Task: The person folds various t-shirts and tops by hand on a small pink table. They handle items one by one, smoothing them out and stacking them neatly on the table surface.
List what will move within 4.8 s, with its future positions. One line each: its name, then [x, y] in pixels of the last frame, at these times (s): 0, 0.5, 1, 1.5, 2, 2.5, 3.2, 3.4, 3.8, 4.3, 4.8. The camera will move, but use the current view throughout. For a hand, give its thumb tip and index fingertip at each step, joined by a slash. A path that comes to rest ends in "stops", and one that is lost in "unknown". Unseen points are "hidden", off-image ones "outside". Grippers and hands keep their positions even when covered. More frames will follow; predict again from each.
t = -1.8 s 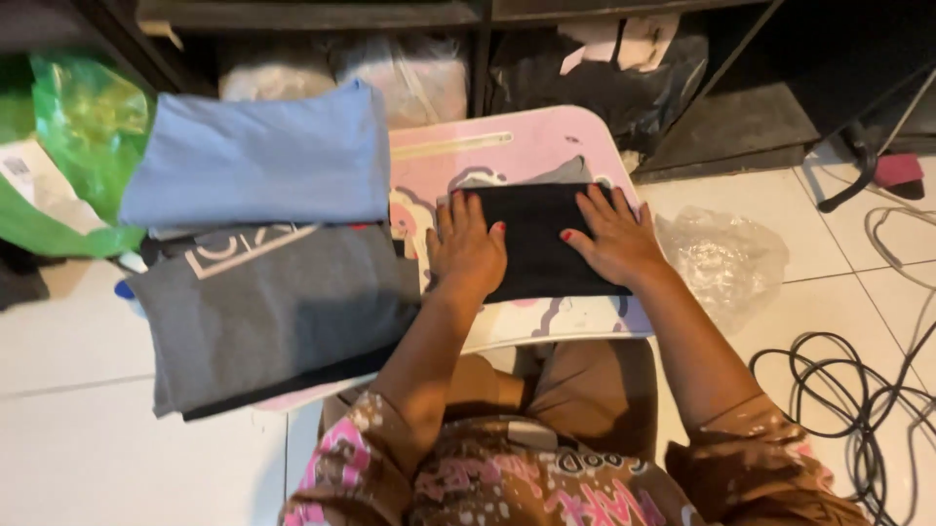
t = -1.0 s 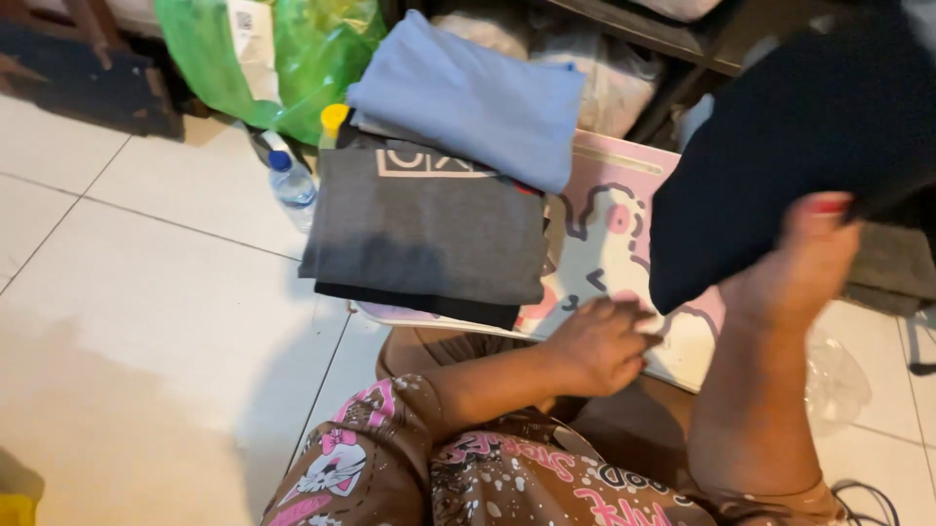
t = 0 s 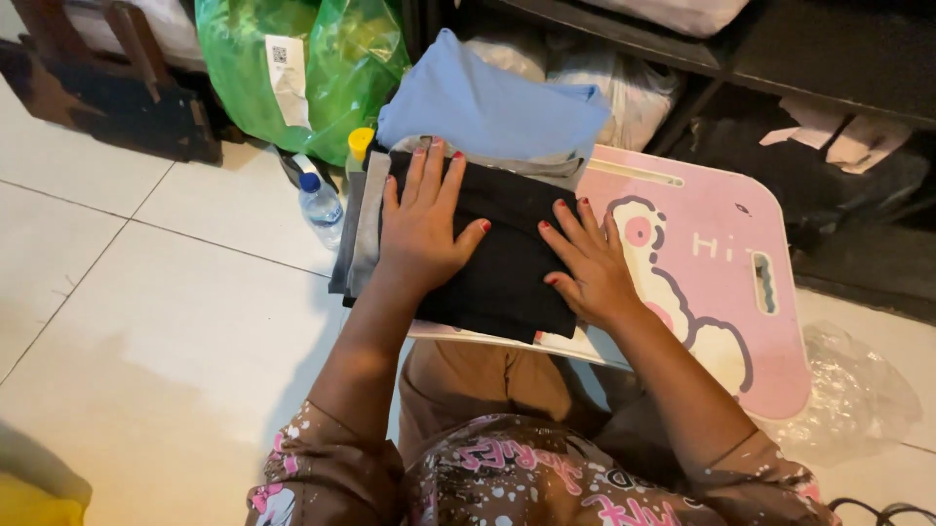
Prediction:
black and grey Summer Paradise t-shirt: [490, 245] [492, 254] [748, 309] [905, 181] [656, 253] [666, 261] [687, 301] [687, 301] [687, 301] hidden hidden
light blue t-shirt: [490, 105] [490, 105] [490, 105] [490, 105] [490, 105] [490, 105] [634, 81] [754, 179] [845, 136] [690, 259] [700, 252]
left hand: [482, 224]/[461, 159] [462, 215]/[453, 164] [666, 226]/[685, 186] [757, 139]/[786, 93] [607, 359]/[615, 308] [623, 369]/[637, 325] [523, 126]/[459, 11] [597, 128]/[596, 2] [720, 66]/[736, 24] [646, 332]/[670, 291] [627, 351]/[647, 319]
right hand: [542, 276]/[537, 223] [574, 240]/[593, 237] outside outside [655, 311]/[673, 274] [600, 147]/[613, 129] [730, 182]/[791, 98] [885, 213]/outside outside [712, 326]/[729, 292] [628, 227]/[631, 203]

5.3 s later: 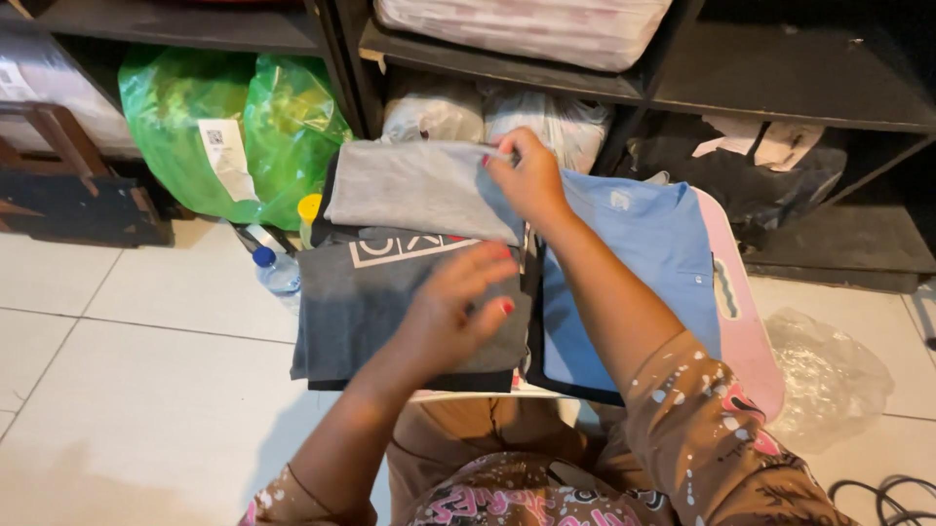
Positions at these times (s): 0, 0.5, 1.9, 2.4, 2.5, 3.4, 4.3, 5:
light grey HOPE t-shirt: [421, 190] [626, 274] [625, 298] [625, 298] [625, 298] [625, 298] hidden hidden
dark grey tic-tac-toe t-shirt: [377, 307] [377, 307] [413, 324] [447, 295] [477, 258] [828, 165] [625, 295] [627, 299]
left hand: [510, 305]/[517, 268] [492, 219]/[498, 177] [463, 266]/[472, 232] [414, 259]/[412, 241] [397, 246]/[403, 227] [644, 157]/[674, 141] [570, 408]/[589, 360] [469, 291]/[477, 275]
right hand: [492, 168]/[505, 159] [754, 205]/[818, 171] [497, 260]/[497, 226] [516, 250]/[521, 224] [577, 229]/[585, 200] outside [616, 339]/[617, 296] [503, 200]/[504, 178]

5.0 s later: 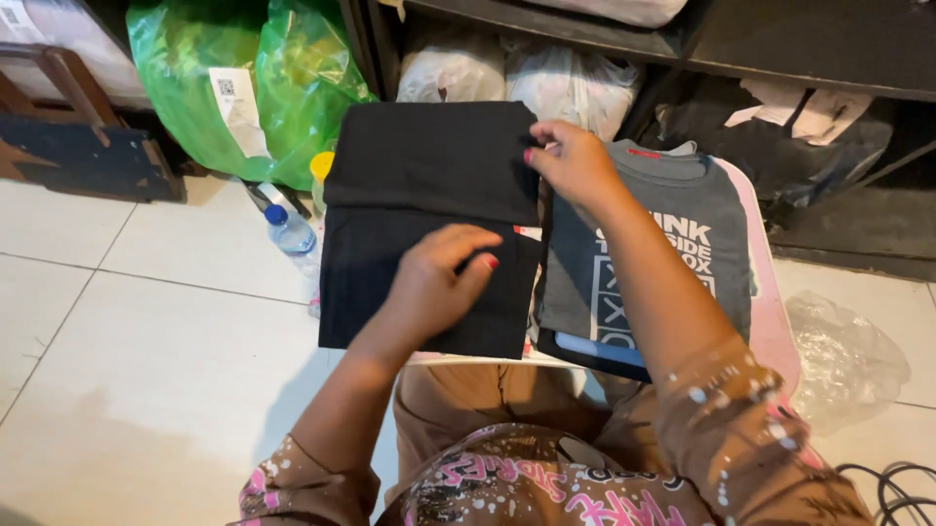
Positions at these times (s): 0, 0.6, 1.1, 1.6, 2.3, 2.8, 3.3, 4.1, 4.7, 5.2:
plain black t-shirt: [431, 161] [430, 156] [637, 134] [710, 178] [638, 245] [644, 249] [644, 249] [644, 249] hidden hidden
black KONCO print t-shirt: [395, 278] [395, 278] [395, 278] [395, 278] [395, 278] [433, 287] [427, 273] [449, 263] [749, 272] [691, 210]
left hand: [485, 254]/[495, 237] [467, 202]/[476, 188] [440, 127]/[435, 74] [701, 18]/[660, 26] [624, 360]/[627, 298] [459, 224]/[467, 203] [367, 227]/[320, 180] [379, 272]/[372, 215] [681, 21]/outside [601, 228]/[627, 209]
right hand: [523, 165]/[525, 141] [481, 116]/[519, 82] [832, 128]/outside outside [645, 306]/[656, 263] [502, 231]/[506, 207] [483, 223]/[491, 185] [574, 230]/[592, 200] outside [864, 289]/[862, 275]

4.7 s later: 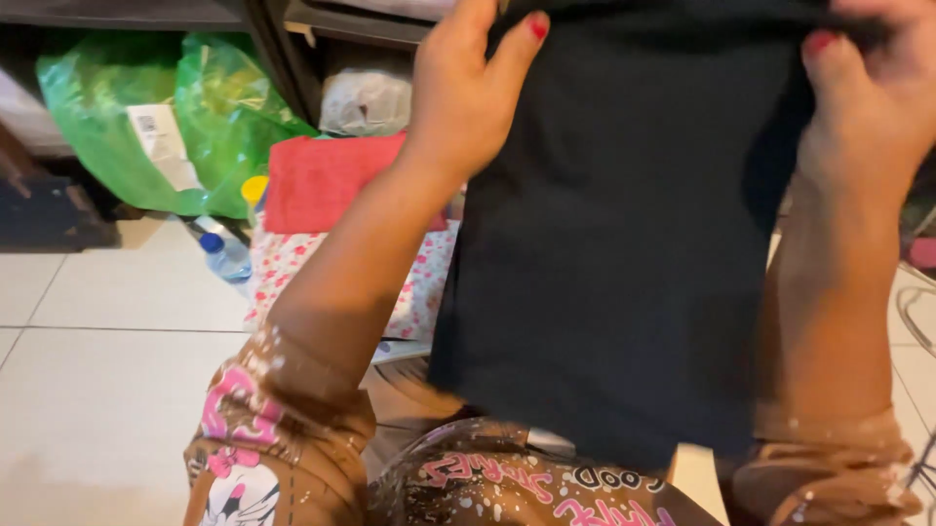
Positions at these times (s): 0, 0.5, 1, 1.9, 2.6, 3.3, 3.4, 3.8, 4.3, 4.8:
black KONCO print t-shirt: [622, 234] [588, 190] [564, 241] [538, 352] stops
red t-shirt: [329, 183] [329, 183] [329, 183] [341, 190] [357, 196] [740, 86] [652, 136] [568, 239] [584, 347] [584, 347]
white and pink floral top: [351, 278] [351, 278] [351, 278] [351, 278] [351, 278] [351, 278] [351, 278] [351, 278] [343, 285] [342, 307]
left hand: [537, 24]/outside [521, 219]/[541, 198] [536, 338]/[544, 303] [421, 223]/[423, 193] [355, 198]/[348, 156] [573, 43]/[547, 55] [550, 161]/[560, 147] [568, 329]/[562, 272] [418, 247]/[429, 226] [382, 255]/[396, 210]
right hand: [826, 50]/[859, 4] [760, 247]/[755, 234] [566, 281]/[565, 236] [437, 161]/[442, 154] [544, 151]/[560, 136] outside/[924, 20] [842, 186]/[864, 169] [581, 279]/[593, 242] [462, 257]/[461, 228] [454, 255]/[453, 243]

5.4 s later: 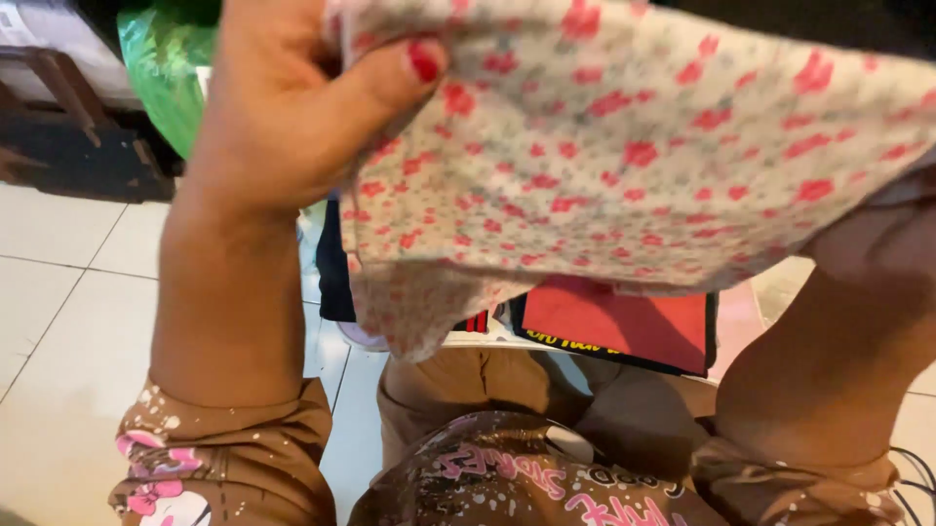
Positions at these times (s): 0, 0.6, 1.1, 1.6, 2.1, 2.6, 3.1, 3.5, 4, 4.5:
white and pink floral top: [600, 161] [691, 137] [618, 238] [621, 309] stops
slate blue top: [412, 166] [412, 166] [412, 166] [409, 176] [423, 158] [465, 110] [691, 94] [629, 224] [621, 207] [618, 200]
left hand: [440, 85]/[432, 77] [568, 197]/[588, 171] [579, 331]/[591, 275] [476, 256]/[476, 227] [431, 142]/[431, 63] [367, 101]/[357, 82] outside [559, 280]/[564, 247] [611, 246]/[604, 205] [615, 240]/[608, 199]
right hand: [843, 153]/[856, 111] [865, 267]/[899, 246] [625, 287]/[626, 243] [490, 155]/[504, 137] [470, 112]/[470, 101] [621, 28]/[640, 11] outside [753, 291]/[745, 274] [620, 223]/[624, 198] [622, 213]/[629, 191]

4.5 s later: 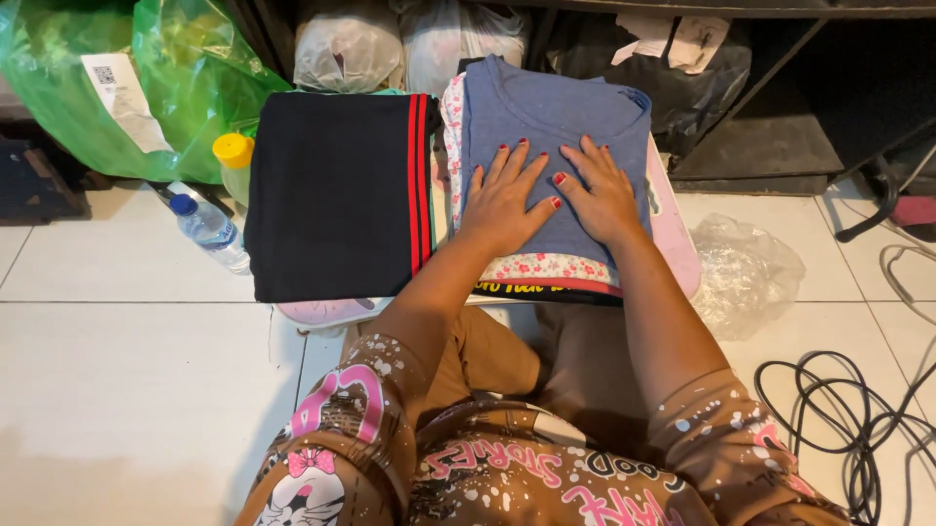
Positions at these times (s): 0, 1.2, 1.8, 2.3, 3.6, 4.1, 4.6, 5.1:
slate blue top: [553, 161] [570, 176] [570, 170] [562, 166] [572, 182] [556, 179] stops
left hand: [554, 202]/[543, 161] [556, 223]/[547, 176] [557, 214]/[545, 169] [553, 220]/[546, 172] [542, 220]/[508, 175] [533, 237]/[506, 186] [542, 168]/[526, 134] [529, 236]/[509, 192]
right hand: [559, 174]/[564, 150] [566, 201]/[571, 165] [565, 197]/[570, 162] [567, 202]/[574, 164] [614, 207]/[635, 171] [581, 234]/[602, 190] [583, 177]/[596, 142] [587, 237]/[595, 188]

